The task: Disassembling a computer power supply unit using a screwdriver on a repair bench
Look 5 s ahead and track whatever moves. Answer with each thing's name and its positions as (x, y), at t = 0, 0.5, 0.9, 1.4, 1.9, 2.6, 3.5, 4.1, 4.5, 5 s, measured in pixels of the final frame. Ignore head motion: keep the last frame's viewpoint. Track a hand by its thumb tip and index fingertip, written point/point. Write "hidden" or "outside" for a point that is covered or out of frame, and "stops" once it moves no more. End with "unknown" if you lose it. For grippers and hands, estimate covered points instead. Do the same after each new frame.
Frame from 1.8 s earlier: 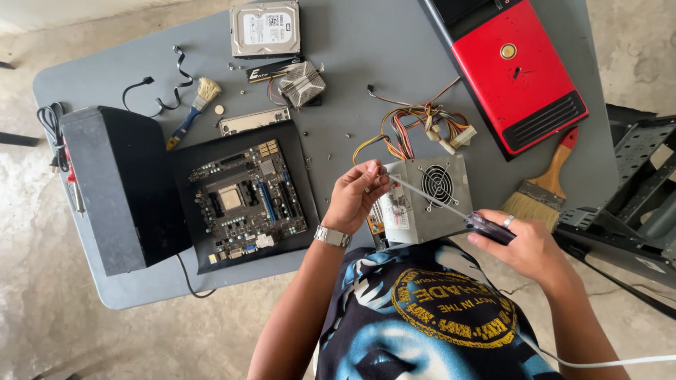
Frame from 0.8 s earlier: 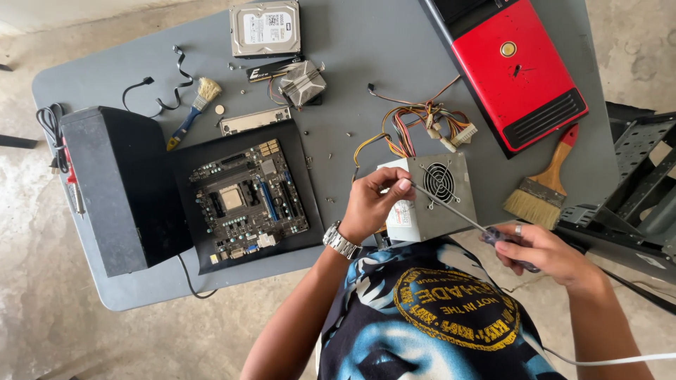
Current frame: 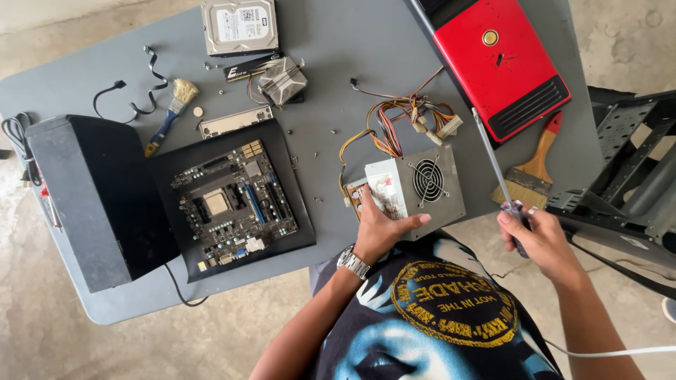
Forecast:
long screwdriver with dark handle: (501, 182) (522, 234) (548, 237) (556, 227) (542, 214) (544, 203) (541, 209) (535, 207) (545, 217) (541, 207)
gray power supply cover with fan grille: (416, 192) (421, 195) (430, 195) (425, 195) (419, 196) stops
small metal screw: (474, 110) (448, 205) (462, 208) (464, 205) (452, 205) (452, 202) (447, 205) (440, 206) stops
left hand: (426, 218)/(383, 184) (434, 222)/(379, 184) (432, 224)/(405, 196) (424, 212)/(414, 188) (411, 211)/(412, 195) (420, 209)/(419, 196) (413, 207)/(416, 198) (410, 207)/(414, 196) stops
right hand: (500, 216)/(503, 234) (547, 258)/(547, 249) (574, 261)/(579, 255) (588, 248)/(596, 236) (576, 231)/(577, 215) (573, 215)/(589, 194) (592, 222)/(592, 199) (596, 219)/(592, 195) (589, 248)/(586, 220) (591, 208)/(596, 204)

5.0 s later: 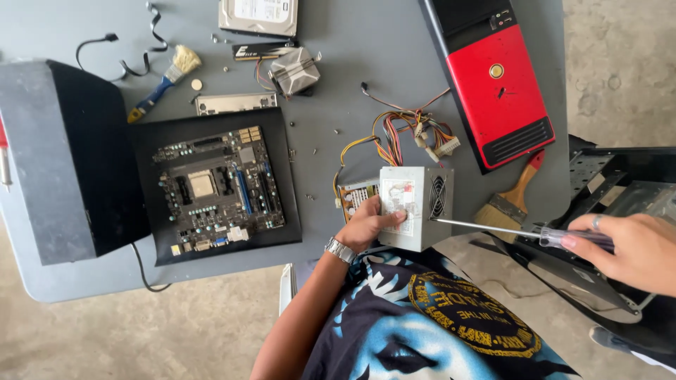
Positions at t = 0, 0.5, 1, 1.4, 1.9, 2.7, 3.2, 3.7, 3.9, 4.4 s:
long screwdriver with dark handle: (524, 233) (518, 239) (519, 243) (502, 243) (504, 247) (501, 249) (531, 253) (518, 245) (517, 250) (519, 256)
small metal screw: (433, 218) (430, 218) (432, 218) (419, 216) (419, 216) (419, 216) (419, 216) hidden hidden hidden
small metal screw: (336, 131) (336, 131) (336, 131) (336, 131) (338, 123) (340, 113) (347, 106) (401, 187) (406, 194) (415, 201)
left hand: (405, 216)/(406, 204) (405, 214)/(407, 199) (404, 213)/(383, 212) (395, 207)/(379, 203) (351, 130)/(344, 123) (349, 129)/(347, 132) (340, 115)/(349, 108) (394, 196)/(396, 165) (397, 196)/(400, 193) (413, 210)/(403, 200)
right hand: (569, 241)/(572, 238) (553, 253)/(559, 247) (555, 267)/(563, 251) (540, 264)/(540, 250) (538, 271)/(541, 254) (533, 272)/(537, 253) (565, 283)/(562, 251) (552, 279)/(553, 240) (549, 283)/(552, 246) (553, 291)/(554, 251)

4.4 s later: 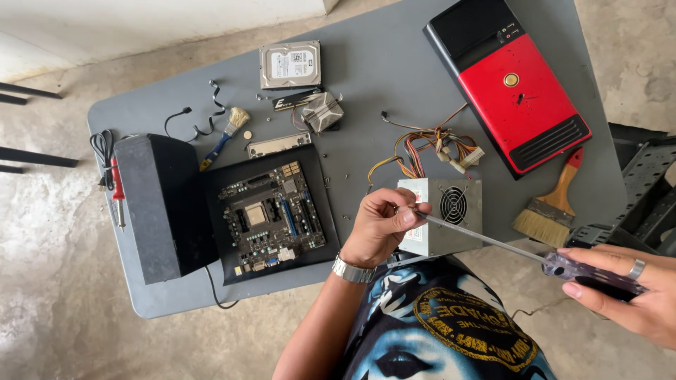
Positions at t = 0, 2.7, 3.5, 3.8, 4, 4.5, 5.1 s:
long screwdriver with dark handle: (532, 256) (537, 234) (564, 272) (563, 264) (558, 260) (571, 256) (567, 230)
gray power supply cover with fan grille: (440, 216) (440, 216) (440, 220) (439, 222) (439, 222) (454, 223) (446, 228)
small metal screw: (415, 211) (455, 173) (478, 238) (475, 236) (469, 235) (490, 233) (483, 232)
left hand: (414, 219)/(405, 212) outside (450, 245)/(398, 204) (447, 242)/(398, 207) (446, 242)/(399, 206) (450, 236)/(429, 222) (425, 228)/(441, 222)
right hand: (572, 289)/(567, 248) (574, 272)/(573, 252) (597, 299)/(596, 279) (598, 288)/(591, 267) (595, 282)/(588, 259) (627, 277)/(615, 260) (612, 242)/(600, 214)

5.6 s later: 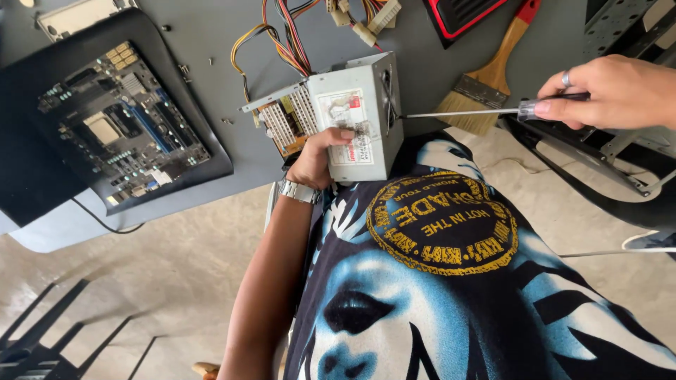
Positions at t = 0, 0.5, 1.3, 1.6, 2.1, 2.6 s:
long screwdriver with dark handle: (500, 111) (501, 118) (493, 115) (507, 128) (489, 118) hidden
right hand: (537, 112)/(543, 105) (531, 120)/(539, 128) (529, 131)/(544, 107) (521, 126)/(550, 148) (519, 137)/(531, 121) unknown

